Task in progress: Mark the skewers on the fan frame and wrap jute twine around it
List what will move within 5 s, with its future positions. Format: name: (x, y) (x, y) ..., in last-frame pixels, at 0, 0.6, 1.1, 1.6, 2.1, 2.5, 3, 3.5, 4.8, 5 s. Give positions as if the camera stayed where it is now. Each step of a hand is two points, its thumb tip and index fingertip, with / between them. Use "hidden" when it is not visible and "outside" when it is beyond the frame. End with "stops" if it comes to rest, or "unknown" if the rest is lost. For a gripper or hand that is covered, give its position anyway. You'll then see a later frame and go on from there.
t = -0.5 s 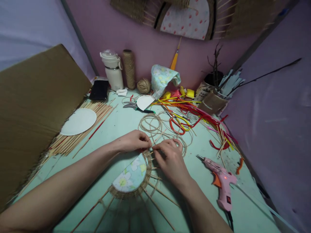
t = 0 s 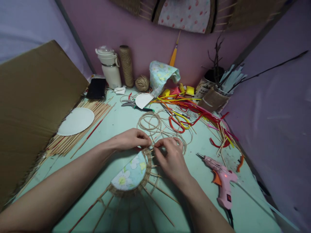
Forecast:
fan frame with floral half-circle and skewers: (136, 181) (136, 182) (136, 181) (135, 184) (135, 186) (134, 188) (132, 177) (128, 170) (125, 168) (123, 169)
left hand: (152, 144)/(152, 147) (153, 144)/(151, 138) (153, 144)/(152, 137) (151, 144)/(153, 136) (150, 144)/(154, 137) (151, 145)/(154, 137) (149, 132)/(148, 126) (137, 123)/(139, 111) (137, 112)/(139, 112) (135, 130)/(139, 113)
right hand: (157, 148)/(156, 148) (158, 148)/(156, 149) (162, 143)/(162, 143) (171, 140)/(175, 130) (183, 132)/(183, 130) (186, 131)/(184, 130) (183, 133)/(179, 132) (173, 140)/(171, 142) (169, 139)/(167, 141) (170, 136)/(166, 138)

